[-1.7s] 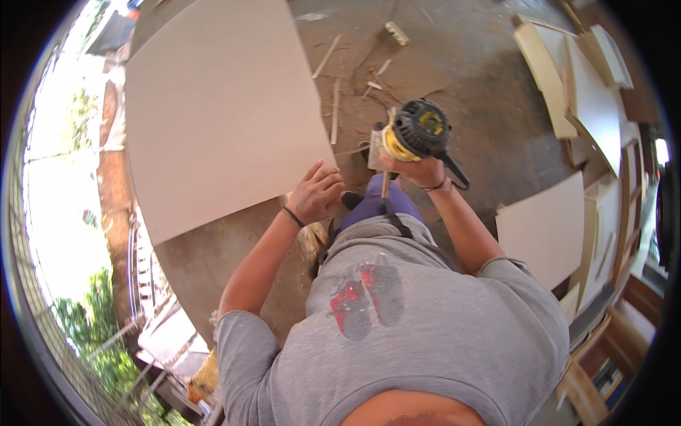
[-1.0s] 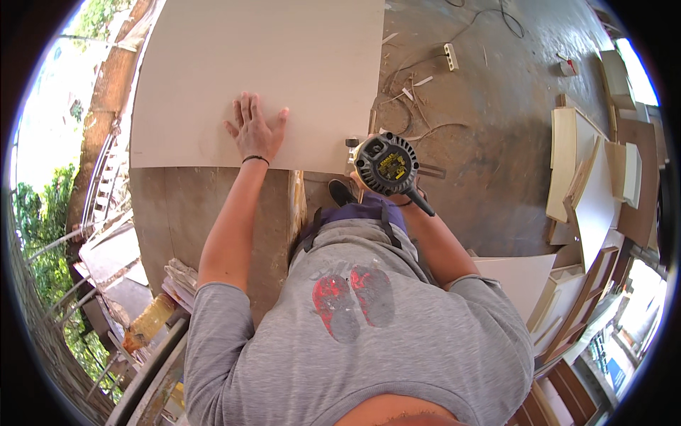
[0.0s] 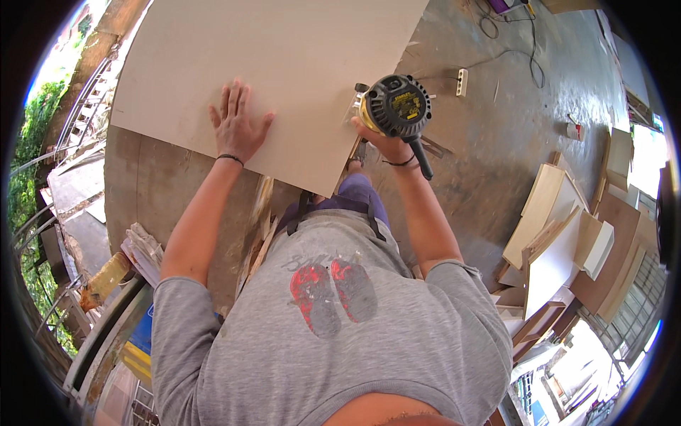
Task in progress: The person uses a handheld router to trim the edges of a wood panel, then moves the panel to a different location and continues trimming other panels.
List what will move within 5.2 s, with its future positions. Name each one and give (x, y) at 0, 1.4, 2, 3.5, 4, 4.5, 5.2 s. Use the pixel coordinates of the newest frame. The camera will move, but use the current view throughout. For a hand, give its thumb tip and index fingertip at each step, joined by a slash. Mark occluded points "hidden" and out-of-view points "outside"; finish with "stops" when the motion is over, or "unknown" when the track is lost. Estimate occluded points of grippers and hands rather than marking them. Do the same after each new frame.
yellow and black handheld router: (392, 108) (429, 3) outside outside (527, 26) (536, 122) (560, 127)
large white laminated wood panel: (264, 66) (264, 66) (264, 66) (264, 66) (264, 66) (268, 48) (241, 58)
right hand: (352, 125)/(363, 108) (402, 18)/(413, 4) outside outside (510, 19)/(521, 19) (524, 111)/(530, 116) (548, 115)/(558, 117)

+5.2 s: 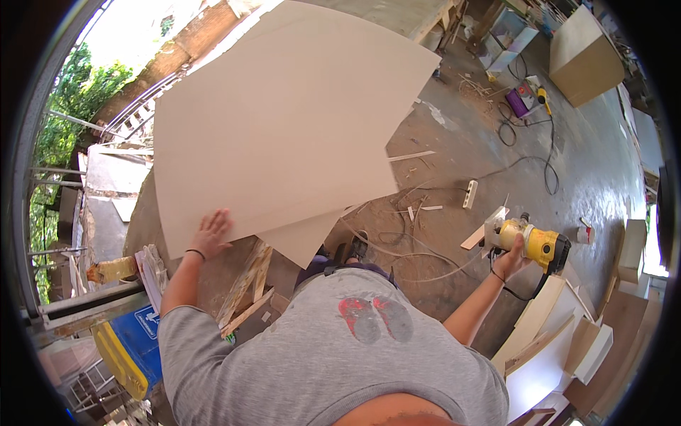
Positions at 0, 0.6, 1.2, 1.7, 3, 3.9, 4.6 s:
yellow and black handheld router: (534, 244) (532, 281) (515, 330) (498, 338) (441, 355) (381, 223) (384, 210)
large white laminated wood panel: (271, 144) (261, 149) (262, 169) (271, 157) (283, 161) stops
left hand: (227, 246)/(230, 219) (377, 214)/(378, 196) (355, 282)/(356, 269) (195, 213)/(178, 219) (378, 339)/(385, 329) (274, 255)/(280, 210) (279, 251)/(284, 208)
right hand: (520, 234)/(535, 233) (516, 270)/(534, 271) (503, 317)/(521, 322) (481, 323)/(505, 324) (410, 326)/(449, 335) (354, 232)/(368, 219) (355, 225)/(367, 210)

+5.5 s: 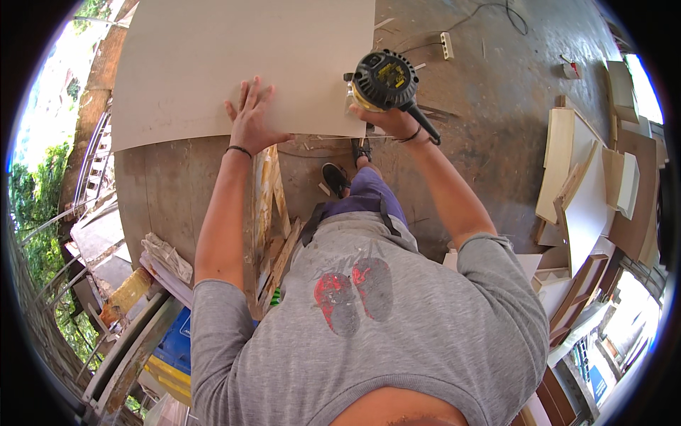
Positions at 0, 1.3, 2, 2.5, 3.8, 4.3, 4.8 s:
yellow and black handheld router: (381, 83) (414, 146) (427, 111) (371, 40) (444, 159) (391, 126) (382, 112)
left hand: (286, 138)/(271, 88) (293, 135)/(275, 89) (332, 137)/(332, 102) (296, 139)/(284, 107) (354, 121)/(334, 92) (310, 146)/(311, 146) (292, 123)/(311, 122)
right hand: (353, 112)/(359, 92) (376, 165)/(386, 141) (390, 129)/(401, 107) (353, 71)/(359, 46) (406, 174)/(422, 150) (361, 146)/(369, 131) (359, 123)/(363, 120)

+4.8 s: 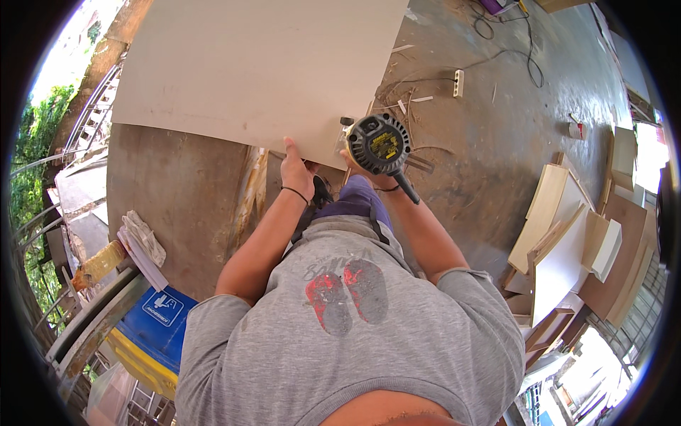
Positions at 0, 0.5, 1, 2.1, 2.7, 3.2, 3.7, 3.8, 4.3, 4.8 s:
yellow and black handheld router: (376, 144) (394, 88) (400, 50) outside outside outside outside outside outside (418, 14)
large white laminated wood panel: (259, 60) (260, 69) (266, 53) (264, 47) (264, 54) (267, 52) (263, 46) (261, 49) (268, 34) (268, 34)
left hand: (286, 138)/(305, 139) (284, 145)/(303, 145) (282, 154)/(300, 152) (273, 173)/(287, 172) (273, 181)/(286, 180) (272, 179)/(285, 181) (271, 178)/(284, 179) (271, 178)/(275, 184) (351, 152)/(334, 116) (310, 75)/(283, 58)
right hand: (351, 150)/(356, 148) (358, 107)/(368, 92) (369, 72)/(377, 57) outside outside outside outside outside outside (391, 23)/(397, 15)

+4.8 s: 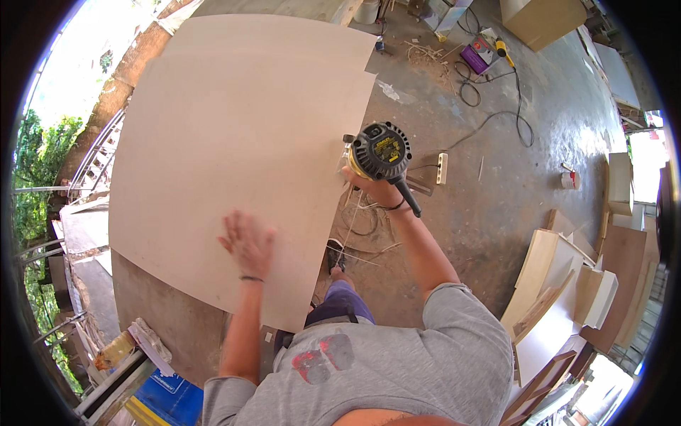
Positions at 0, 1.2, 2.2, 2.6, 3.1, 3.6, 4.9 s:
yellow and black handheld router: (377, 153) (398, 35) (450, 190) (425, 295) (372, 375) (208, 359) (170, 306)
left hand: (271, 232)/(245, 214) (242, 210)/(213, 198) (334, 233)/(304, 192) (408, 320)/(430, 286) (353, 396)/(363, 386) (241, 384)/(243, 377) (260, 390)/(261, 382)
right hand: (346, 173)/(353, 159) (376, 58)/(389, 42) (418, 199)/(435, 178) (398, 292)/(418, 266) (361, 347)/(378, 329) (213, 364)/(207, 347) (161, 313)/(170, 307)

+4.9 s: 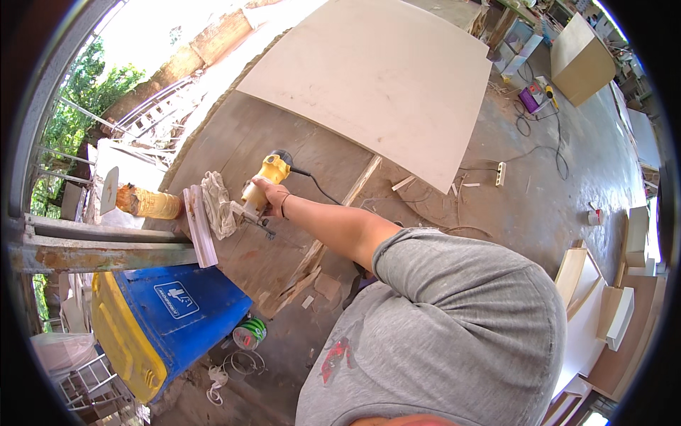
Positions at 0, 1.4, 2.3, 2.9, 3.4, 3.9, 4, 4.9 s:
yellow and black handheld router: (268, 177) (280, 169) stops
large white laminated wood panel: (378, 85) (378, 85) (378, 85) (382, 86) (383, 87) (392, 74) (400, 71) (499, 179)
left hand: (335, 312)/(334, 306) (342, 182)/(309, 157) (309, 154)/(306, 156) (259, 66)/(246, 80) (258, 58)/(245, 80) (266, 25)/(244, 39) (284, 9)/(264, 22) (560, 121)/(545, 121)
right hand: (253, 180)/(256, 189) (461, 191)/(457, 182) (430, 120)/(438, 107) (467, 137)/(462, 148) (467, 131)/(460, 152) (476, 151)/(463, 167) (481, 161)/(467, 175) (478, 269)/(465, 277)

